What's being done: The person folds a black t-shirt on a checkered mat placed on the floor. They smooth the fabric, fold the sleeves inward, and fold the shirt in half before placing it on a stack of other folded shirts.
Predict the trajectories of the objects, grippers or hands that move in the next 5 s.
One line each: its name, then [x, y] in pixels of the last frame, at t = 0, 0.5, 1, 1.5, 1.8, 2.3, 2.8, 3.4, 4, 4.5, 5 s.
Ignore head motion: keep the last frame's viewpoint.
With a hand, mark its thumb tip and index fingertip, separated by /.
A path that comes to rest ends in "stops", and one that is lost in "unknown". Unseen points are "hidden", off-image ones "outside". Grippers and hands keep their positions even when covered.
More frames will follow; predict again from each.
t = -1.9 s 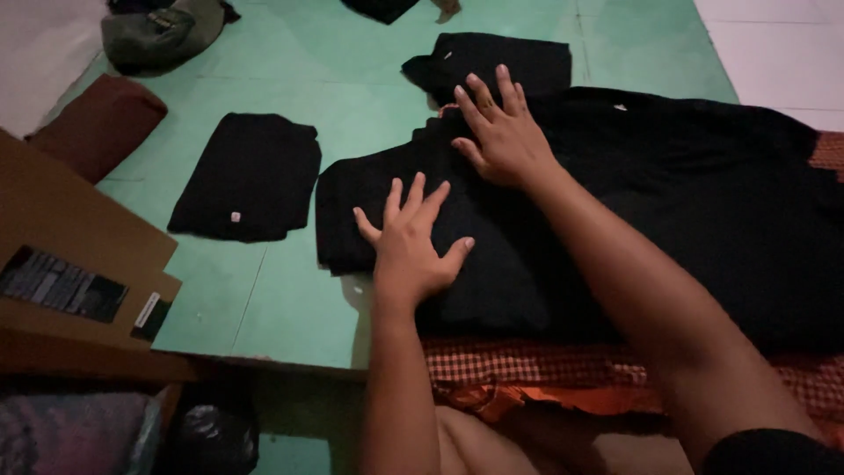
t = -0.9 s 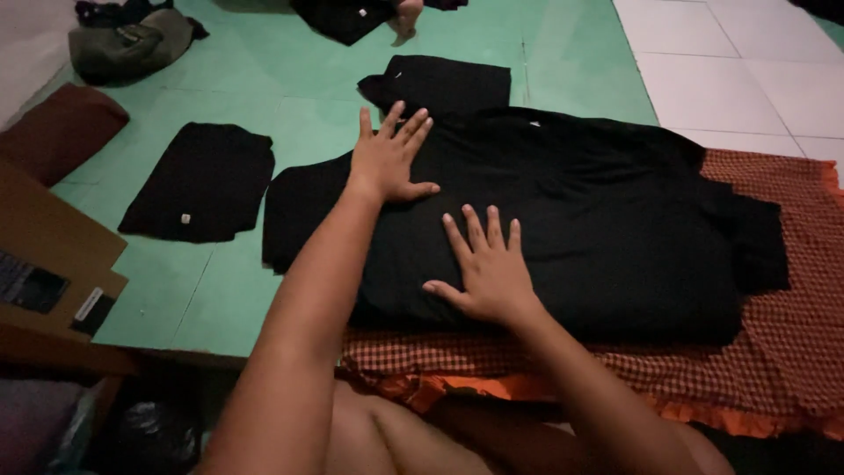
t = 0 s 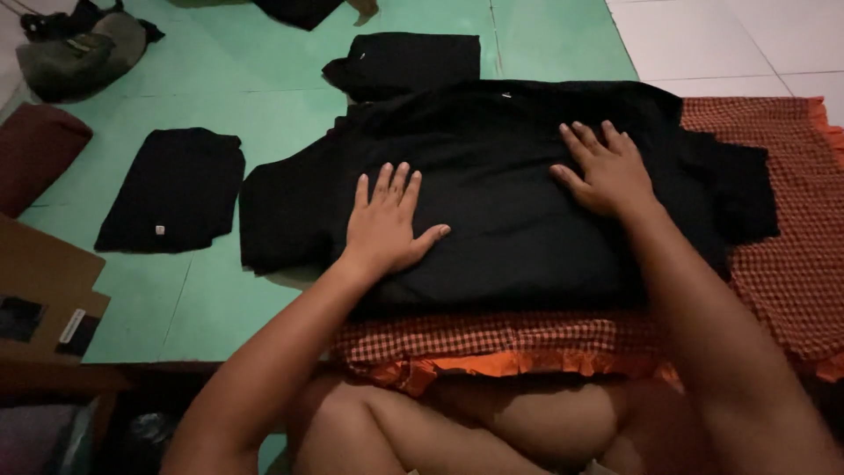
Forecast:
black t-shirt: [512, 198] [512, 198] [512, 198] [512, 198] [512, 198] [512, 198] [512, 198] [500, 206] [482, 215] [507, 206] [513, 202]
left hand: [445, 230]/[415, 177] [384, 320]/[385, 279] [336, 317]/[350, 308] [480, 318]/[495, 270] [512, 298]/[530, 279] [583, 205]/[578, 149] [640, 120]/[629, 83] [643, 131]/[642, 99] [645, 133]/[643, 95] [627, 133]/[623, 115] [590, 107]/[599, 99]
right hand: [556, 169]/[562, 129] [634, 325]/[621, 255] [699, 288]/[675, 265] [714, 280]/[689, 264] [748, 287]/[720, 282] [631, 247]/[642, 196] [600, 264]/[599, 214] [695, 153]/[702, 147] [774, 127]/[753, 93] [712, 201]/[710, 178] [626, 139]/[620, 103]

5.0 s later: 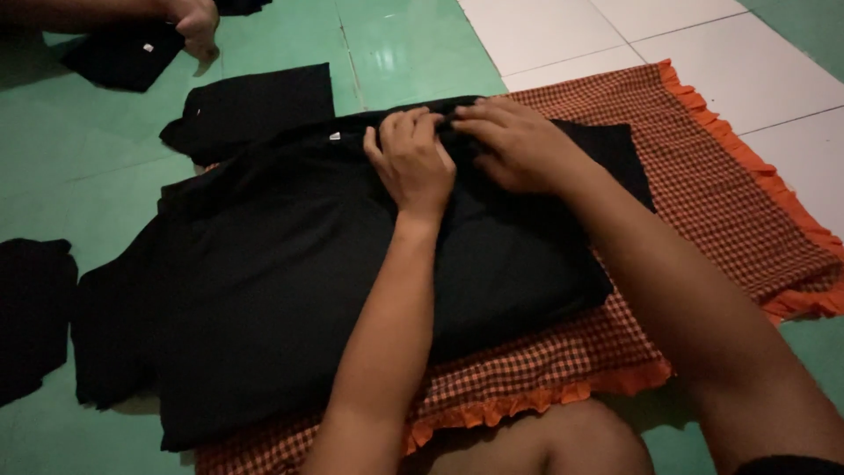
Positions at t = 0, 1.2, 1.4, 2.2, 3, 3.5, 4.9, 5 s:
left hand: [432, 134]/[440, 123] [432, 157]/[421, 119] [384, 188]/[362, 124] [232, 241]/[189, 189] [150, 195]/[140, 205] [127, 253]/[128, 265] [137, 316]/[90, 287] [124, 307]/[86, 290]
right hand: [477, 162]/[457, 126] [430, 200]/[430, 126] [431, 203]/[427, 126] [226, 242]/[211, 178] [214, 246]/[189, 186] [217, 248]/[191, 188] [169, 305]/[150, 244] [171, 305]/[151, 243]

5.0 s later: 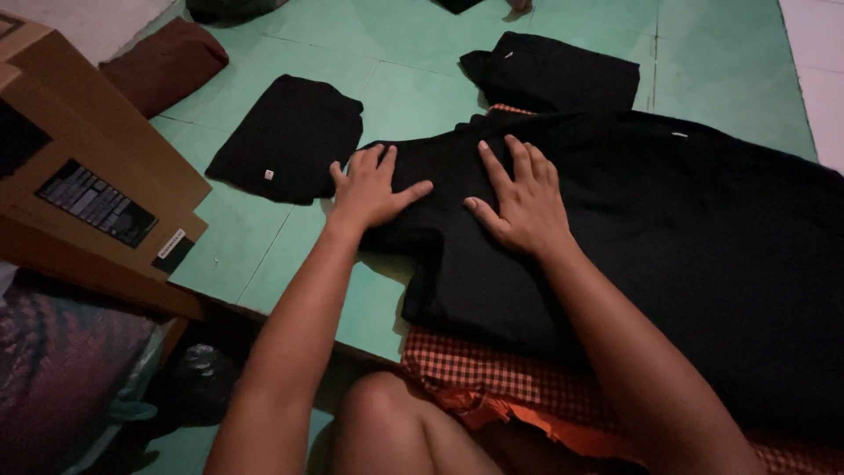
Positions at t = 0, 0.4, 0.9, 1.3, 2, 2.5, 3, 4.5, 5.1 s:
black t-shirt: [646, 270] [646, 270] [646, 270] [646, 270] [646, 270] [646, 270] [646, 270] [611, 261] [614, 261]
left hand: [433, 184]/[392, 152] [441, 194]/[410, 170] [449, 323]/[475, 293] [448, 337]/[474, 299] [644, 295]/[655, 204] [728, 380]/[736, 306] [839, 291]/[837, 237] outside outside
right hand: [468, 203]/[483, 145] [468, 206]/[483, 146] [527, 359]/[526, 288] [563, 368]/[571, 295] [680, 309]/[721, 235] [775, 363]/[800, 300] outside outside outside

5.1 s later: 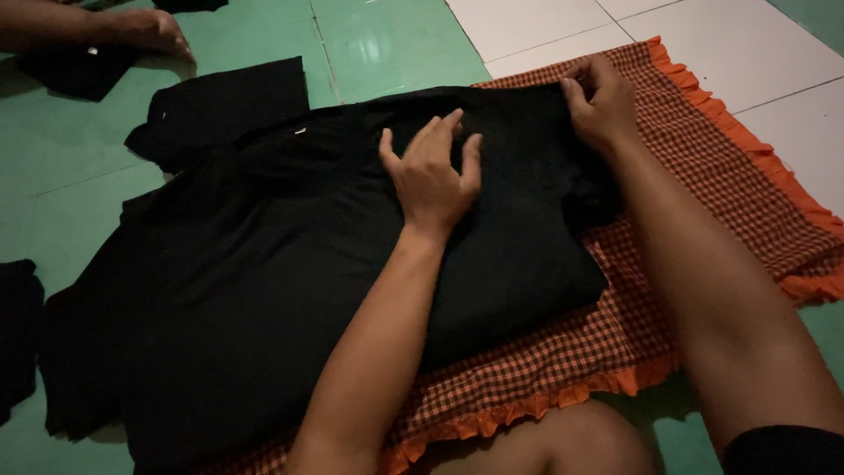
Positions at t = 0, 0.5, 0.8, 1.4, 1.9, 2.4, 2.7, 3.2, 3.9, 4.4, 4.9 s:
left hand: [474, 141]/[461, 115] [471, 150]/[448, 98] [471, 149]/[450, 95] [477, 143]/[449, 96] [508, 166]/[503, 125] [519, 181]/[515, 148] [518, 182]/[514, 148] [453, 151]/[430, 108] [434, 150]/[402, 104] [428, 143]/[399, 107] [318, 274]/[262, 228]
right hand: [566, 81]/[569, 78] [577, 96]/[554, 75] [538, 109]/[559, 101] [555, 176]/[557, 129] [599, 201]/[589, 179] [611, 193]/[606, 181] [546, 145]/[532, 108] [493, 142]/[484, 93] [456, 174]/[433, 101] [439, 224]/[433, 149] [449, 290]/[449, 208]

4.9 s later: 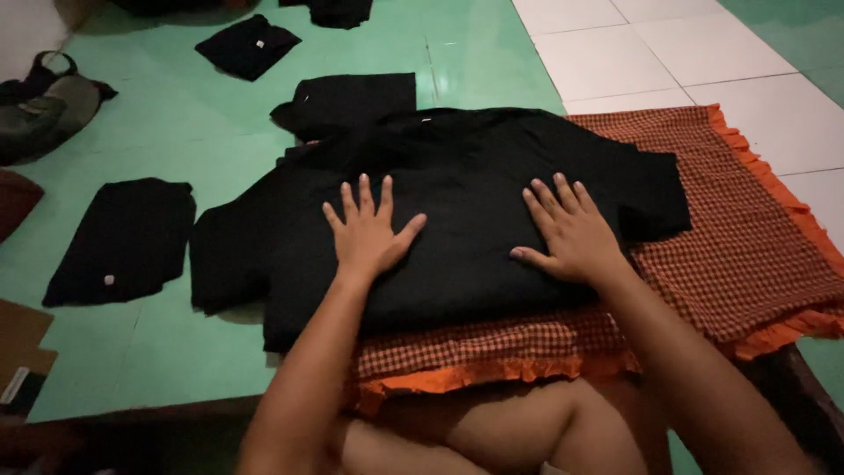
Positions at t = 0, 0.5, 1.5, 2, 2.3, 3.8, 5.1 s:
small folded black garment: [125, 241] [125, 241] [125, 241] [125, 241] [135, 231] [443, 254] [476, 282]
left hand: [424, 219]/[385, 181] [390, 271]/[351, 231] [203, 275]/[169, 252] [168, 275]/[152, 260] [133, 269]/[130, 261] [387, 230]/[379, 228] [412, 319]/[395, 304]
right hand: [515, 257]/[527, 195] [491, 276]/[499, 215] [331, 305]/[328, 246] [327, 305]/[324, 247] [327, 305]/[326, 249] [470, 241]/[461, 219] [537, 317]/[483, 286]

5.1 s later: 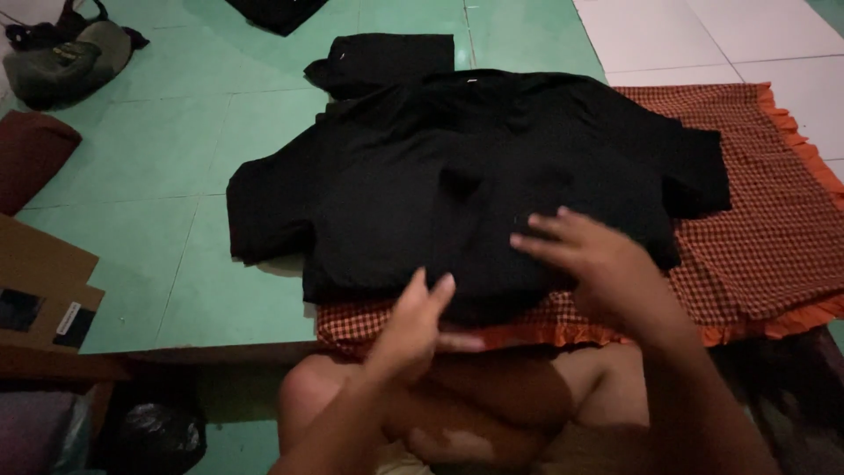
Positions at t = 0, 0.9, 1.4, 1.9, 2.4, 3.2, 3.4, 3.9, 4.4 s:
small folded black garment: [508, 244] [502, 258] [495, 246] [480, 255] [481, 259] [484, 276] stops
left hand: [454, 270]/[432, 258] [490, 188]/[430, 179] [425, 184]/[403, 171] [456, 342]/[474, 278] [451, 333]/[465, 314] [460, 337]/[457, 319] [454, 332]/[455, 317] [449, 312]/[446, 298] [447, 217]/[429, 183]
right hand: [574, 276]/[523, 243] [533, 196]/[572, 169] [530, 157]/[541, 139] [535, 353]/[498, 278] [538, 343]/[508, 299] [532, 337]/[513, 316] [538, 331]/[518, 307] [573, 287]/[572, 265] [520, 216]/[526, 185]

